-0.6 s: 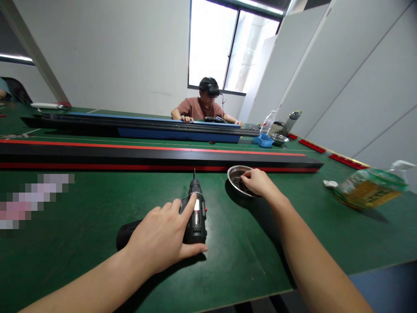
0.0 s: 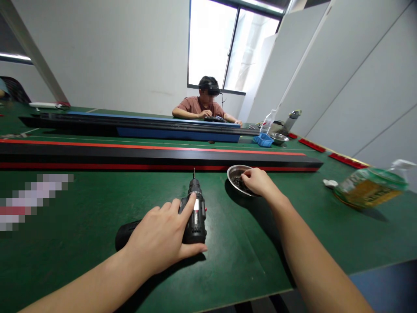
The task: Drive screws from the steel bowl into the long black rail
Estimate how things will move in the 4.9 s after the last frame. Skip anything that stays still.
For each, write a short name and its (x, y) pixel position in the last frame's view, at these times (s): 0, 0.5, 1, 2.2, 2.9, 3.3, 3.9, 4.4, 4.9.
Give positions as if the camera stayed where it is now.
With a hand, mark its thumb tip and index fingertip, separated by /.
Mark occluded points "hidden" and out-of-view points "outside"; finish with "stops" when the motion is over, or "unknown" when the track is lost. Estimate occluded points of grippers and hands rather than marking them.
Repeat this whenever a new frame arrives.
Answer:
small dark screw: hidden (242, 170) (196, 168) (194, 171) hidden hidden hidden hidden hidden
left hand: (204, 242)/(197, 194) (205, 248)/(197, 198) (205, 249)/(197, 199) (206, 252)/(197, 198) (205, 240)/(197, 193) (203, 237)/(196, 191) (202, 238)/(196, 193) (202, 243)/(196, 194) (202, 244)/(196, 195)
right hand: (243, 177)/(241, 182) (242, 170)/(240, 175) (199, 167)/(197, 172) (200, 174)/(191, 168) (203, 171)/(197, 169) (206, 172)/(200, 169) (242, 179)/(238, 177) (239, 183)/(237, 184) (240, 177)/(238, 179)

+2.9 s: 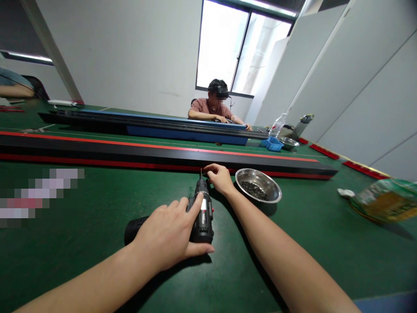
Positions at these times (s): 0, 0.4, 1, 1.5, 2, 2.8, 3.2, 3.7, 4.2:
right hand: (209, 173)/(203, 170) (214, 174)/(207, 170) (250, 184)/(246, 181) (247, 187)/(245, 188) (248, 181)/(246, 183) (248, 180)/(248, 184) (246, 182)/(248, 186) (249, 195)/(248, 195) (249, 181)/(249, 184)

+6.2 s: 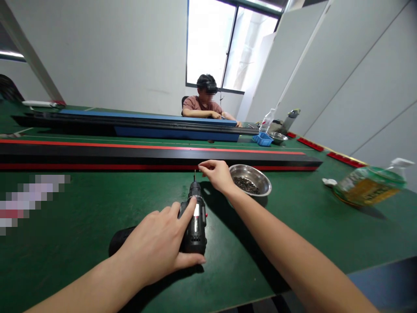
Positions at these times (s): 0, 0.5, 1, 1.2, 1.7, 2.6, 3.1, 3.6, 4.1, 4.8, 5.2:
black cordless drill: (190, 227) (190, 227) (190, 228) (190, 228) (189, 228) (190, 215) (189, 217) (188, 217) (188, 217) (189, 217) (188, 227)
left hand: (202, 255)/(197, 199) (203, 256)/(197, 200) (202, 256)/(197, 200) (202, 256)/(197, 200) (202, 256)/(196, 200) (203, 239)/(196, 191) (202, 240)/(196, 192) (202, 240)/(195, 193) (202, 239)/(196, 192) (202, 239)/(196, 193) (201, 254)/(196, 199)
right hand: (200, 167)/(198, 167) (196, 168)/(195, 168) (196, 169)/(193, 170) (195, 168)/(193, 171) (198, 163)/(193, 168) (204, 164)/(198, 168) (227, 164)/(225, 167) (240, 174)/(240, 177) (241, 182)/(239, 183) (244, 168)/(243, 170) (215, 168)/(212, 169)

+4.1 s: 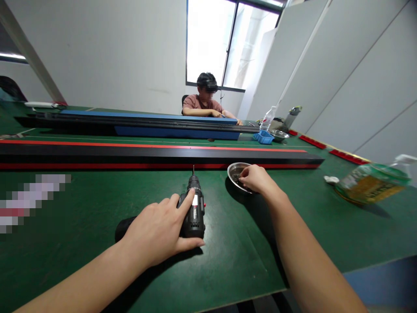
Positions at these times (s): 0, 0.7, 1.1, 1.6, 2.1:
black cordless drill: (188, 215) (189, 215) (188, 225) stops
small dark screw: hidden hidden (212, 166) (193, 168) (193, 169)
left hand: (202, 236)/(196, 190) (202, 237)/(196, 191) (201, 251)/(196, 197) (201, 255)/(195, 199) (201, 255)/(195, 198)
right hand: (242, 180)/(239, 181) (244, 166)/(243, 168) (215, 166)/(212, 167) (195, 167)/(193, 168) (193, 168)/(191, 169)

